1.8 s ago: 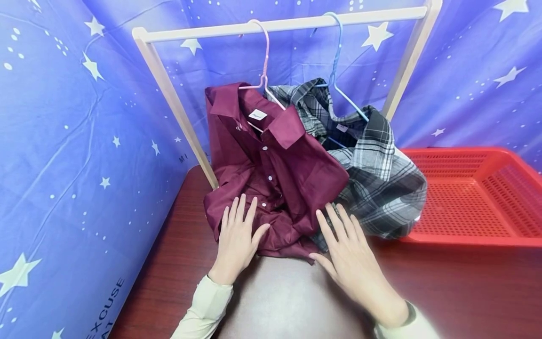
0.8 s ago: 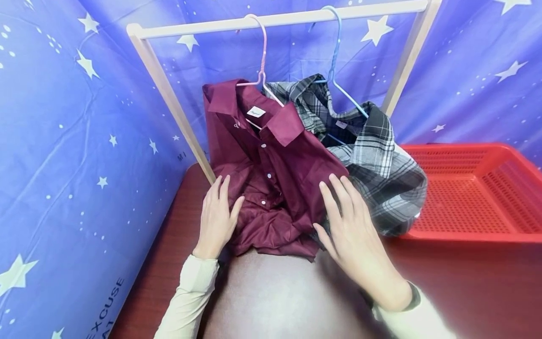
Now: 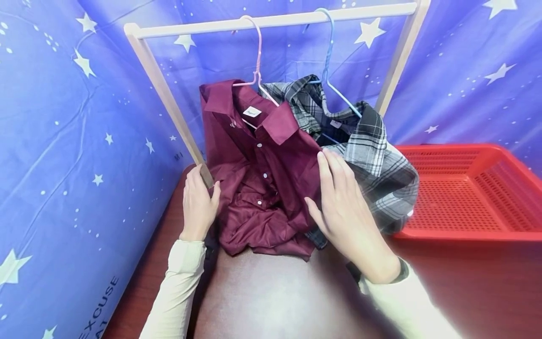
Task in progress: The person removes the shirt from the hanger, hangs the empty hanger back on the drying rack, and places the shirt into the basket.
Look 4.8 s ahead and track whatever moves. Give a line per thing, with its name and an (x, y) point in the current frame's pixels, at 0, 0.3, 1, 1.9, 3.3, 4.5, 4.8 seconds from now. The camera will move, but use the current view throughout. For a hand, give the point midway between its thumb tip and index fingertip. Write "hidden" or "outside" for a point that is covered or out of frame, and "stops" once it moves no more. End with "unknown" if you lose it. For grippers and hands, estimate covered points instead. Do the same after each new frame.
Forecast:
maroon button-up shirt: (267, 171) (267, 171) (267, 171) (261, 173) (262, 170) (270, 190) (273, 194)
pink wire hanger: (257, 102) (257, 102) (257, 102) (253, 104) (260, 96) (273, 133) (278, 141)
left hand: (215, 173) (209, 169) (202, 160) (204, 155) stops
right hand: (321, 177) (320, 169) (310, 160) (305, 150) (322, 150) (339, 179) (343, 184)

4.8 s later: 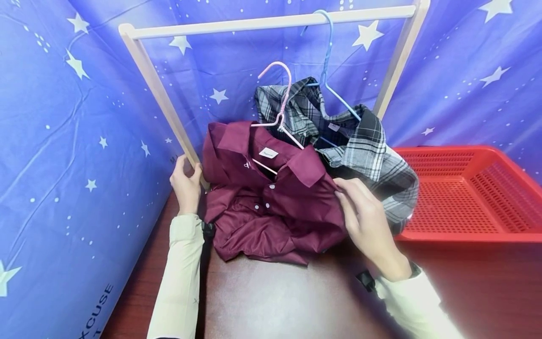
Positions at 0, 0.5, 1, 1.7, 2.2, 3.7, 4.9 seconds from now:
maroon button-up shirt: (271, 198) (272, 205) (273, 214) (272, 216) stops
pink wire hanger: (276, 144) (277, 155) (273, 177) (272, 187) (270, 190) (265, 197) (257, 199)
left hand: (200, 159) (200, 158) (200, 159) (199, 158) (187, 167) (240, 194) (255, 187)
right hand: (342, 187) (344, 194) (344, 208) (343, 213) (342, 214) (341, 217) (335, 216)

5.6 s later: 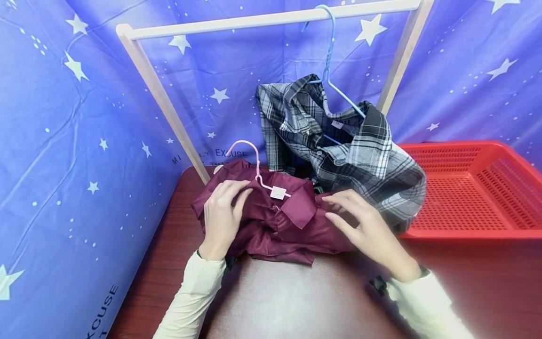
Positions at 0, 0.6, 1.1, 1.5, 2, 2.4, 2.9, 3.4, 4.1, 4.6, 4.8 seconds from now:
pink wire hanger: (257, 201) (257, 200) (255, 200) (254, 201) (251, 200) (246, 198) (244, 196) (242, 196) (238, 194) stops
left hand: (257, 185) (256, 187) (253, 187) (252, 187) (248, 186) (244, 184) (240, 183) (239, 183) (235, 182) stops
right hand: (333, 209) (310, 210) (309, 217) (314, 222) (321, 226) (328, 229) (335, 230) (341, 238) (339, 243) (339, 240) (340, 238)

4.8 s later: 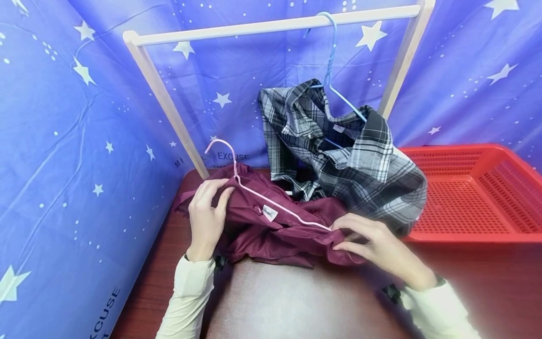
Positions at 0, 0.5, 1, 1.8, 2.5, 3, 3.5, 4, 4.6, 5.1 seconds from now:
pink wire hanger: (238, 196) (234, 195) (232, 192) (234, 194) (237, 197) (240, 197) (241, 197) (240, 198) (246, 196) (251, 194)
right hand: (342, 241) (344, 235) (344, 238) (349, 231) (328, 209) (316, 209) (321, 209) (324, 209) (332, 209) (339, 208)

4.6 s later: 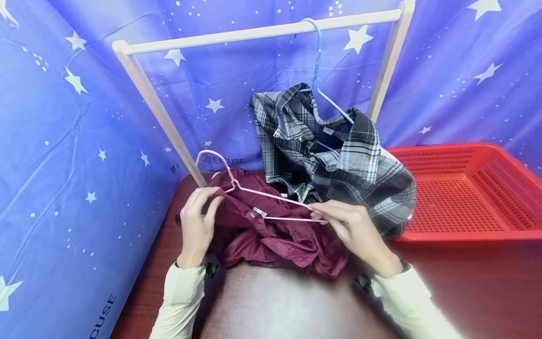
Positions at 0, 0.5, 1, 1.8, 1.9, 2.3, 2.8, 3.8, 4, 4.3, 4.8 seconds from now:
pink wire hanger: (238, 200) (243, 197) (246, 196) (255, 194) (256, 194) (260, 192) (266, 190) (271, 190) (272, 190) (276, 183) (278, 181)
left hand: (227, 193) (225, 193) (222, 194) (217, 194) (215, 194) stops
right hand: (323, 210) (331, 210) (335, 209) (344, 209) (345, 209) (350, 208) (356, 206) (367, 208) (370, 207) (376, 203) (377, 202)

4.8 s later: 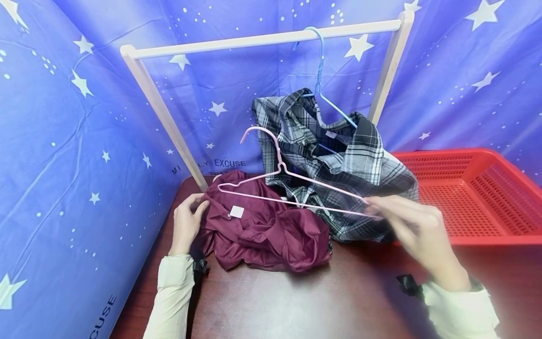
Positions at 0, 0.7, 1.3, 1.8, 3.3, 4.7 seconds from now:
pink wire hanger: (282, 184) (282, 184) (281, 184) (278, 178) (264, 117) (254, 118)
left hand: (212, 198) (191, 167) (193, 154) stops
right hand: (381, 204) (380, 204) (379, 205) (374, 202) (355, 155) (331, 146)

